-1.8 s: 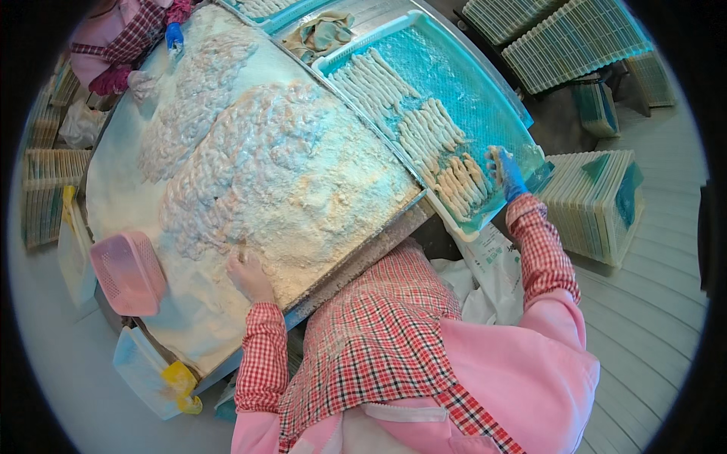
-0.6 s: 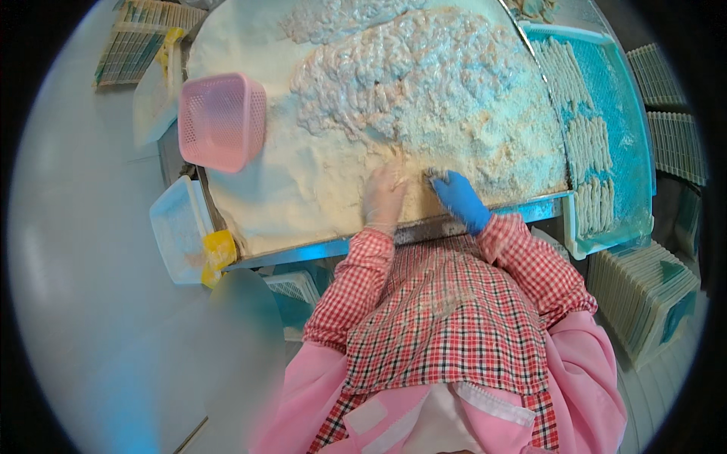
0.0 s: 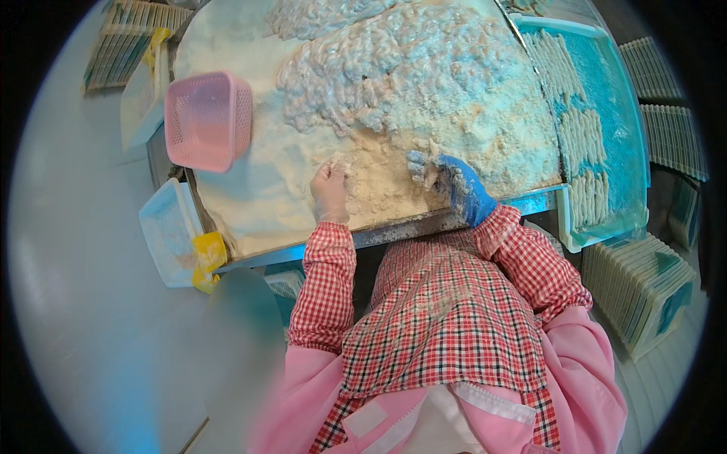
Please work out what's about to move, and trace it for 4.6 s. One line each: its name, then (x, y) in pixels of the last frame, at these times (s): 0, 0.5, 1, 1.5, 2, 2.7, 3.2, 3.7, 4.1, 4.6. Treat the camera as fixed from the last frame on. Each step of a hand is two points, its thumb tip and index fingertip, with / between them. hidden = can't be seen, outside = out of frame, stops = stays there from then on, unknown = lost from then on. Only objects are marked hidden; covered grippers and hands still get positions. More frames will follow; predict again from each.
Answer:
flour-coated meat strip: (431, 166) (423, 168) (431, 156) hidden hidden (450, 171) (608, 143) (603, 133) stops
left hand: (341, 161)/(341, 160) (416, 169)/(409, 155) (425, 176)/(419, 164) (443, 159)/(434, 127) (461, 162)/(452, 129) (435, 147)/(423, 118) (352, 139)/(331, 136) (334, 176)/(327, 178) (358, 172)/(356, 157) (372, 163)/(368, 152)
right hand: (439, 154)/(418, 155) (444, 142)/(414, 142) (443, 140)/(420, 138) (425, 167)/(421, 143) (453, 160)/(436, 150) (460, 145)/(440, 149) (619, 130)/(607, 128) (604, 124)/(597, 115) (438, 171)/(418, 159) (419, 182)/(402, 165)

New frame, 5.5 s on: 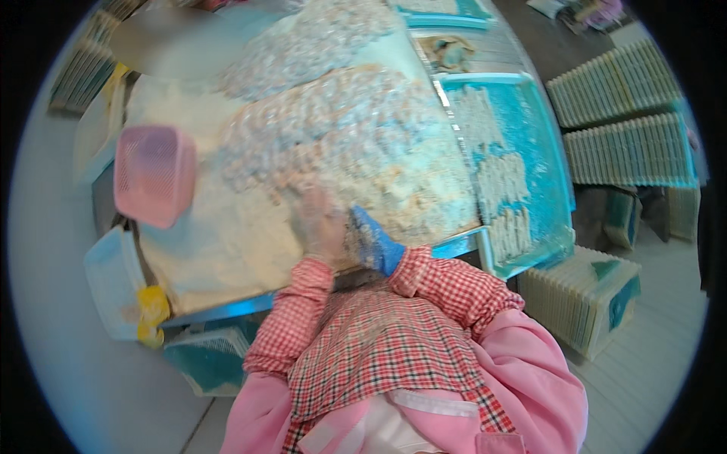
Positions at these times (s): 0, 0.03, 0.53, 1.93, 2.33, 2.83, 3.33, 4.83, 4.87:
flour-coated meat strip: (453, 149) (458, 148) (519, 131) (497, 118) stops
left hand: (339, 213)/(325, 186) (332, 208)/(318, 183) (302, 230)/(282, 226) (272, 233)/(264, 230) (286, 223)/(282, 219) (259, 223)/(258, 214) (300, 235)/(288, 226) (359, 204)/(344, 173) (365, 205)/(347, 172)
right hand: (348, 210)/(336, 209) (352, 207)/(340, 210) (516, 118)/(510, 121) (352, 215)/(343, 205) (381, 190)/(373, 162) (370, 210)/(363, 189) (319, 233)/(316, 212) (374, 209)/(365, 181) (374, 206)/(362, 181)

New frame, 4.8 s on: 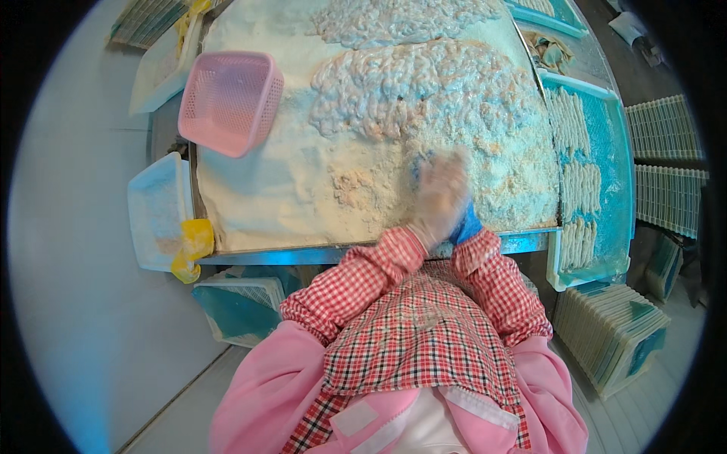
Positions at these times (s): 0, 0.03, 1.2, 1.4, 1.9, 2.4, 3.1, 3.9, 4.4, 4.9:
flour-coated meat strip: hidden hidden hidden hidden (436, 198) (487, 172) (586, 120) stops
left hand: (459, 170)/(445, 136) (464, 172)/(449, 136) (437, 185)/(433, 158) (460, 192)/(455, 160) (405, 171)/(398, 154) (433, 199)/(431, 165) (354, 196)/(343, 185) (388, 183)/(381, 177) (366, 194)/(370, 182) (380, 192)/(374, 185)
right hand: (472, 178)/(463, 149) (472, 175)/(460, 149) (431, 174)/(416, 153) (451, 174)/(441, 150) (445, 171)/(426, 173) (484, 148)/(478, 159) (598, 108)/(583, 110) (445, 181)/(436, 157) (456, 171)/(450, 163) (430, 190)/(430, 186)

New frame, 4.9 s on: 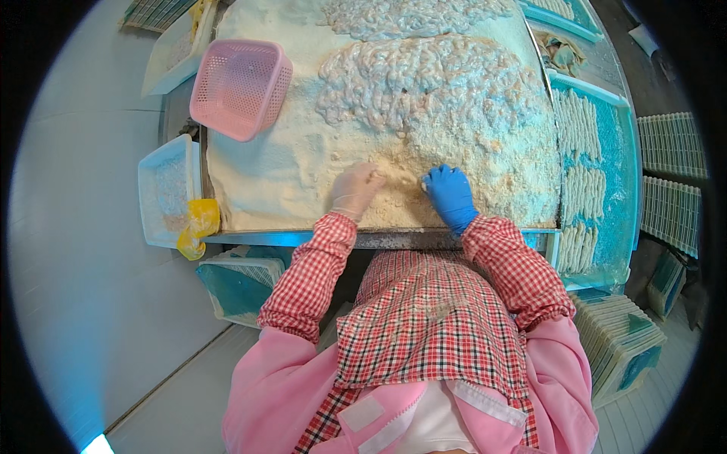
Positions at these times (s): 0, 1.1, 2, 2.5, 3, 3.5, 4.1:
flour-coated meat strip: (381, 176) hidden hidden (445, 178) (421, 178) (432, 193) (418, 187)
left hand: (381, 181)/(376, 174) (367, 194)/(366, 189) (454, 185)/(447, 152) (405, 174)/(392, 154) (378, 149)/(362, 137) (407, 186)/(399, 179) (421, 189)/(414, 170)
right hand: (431, 183)/(431, 179) (418, 204)/(416, 199) (462, 186)/(463, 159) (455, 156)/(442, 169) (445, 168)/(415, 164) (446, 176)/(424, 176) (436, 176)/(417, 173)

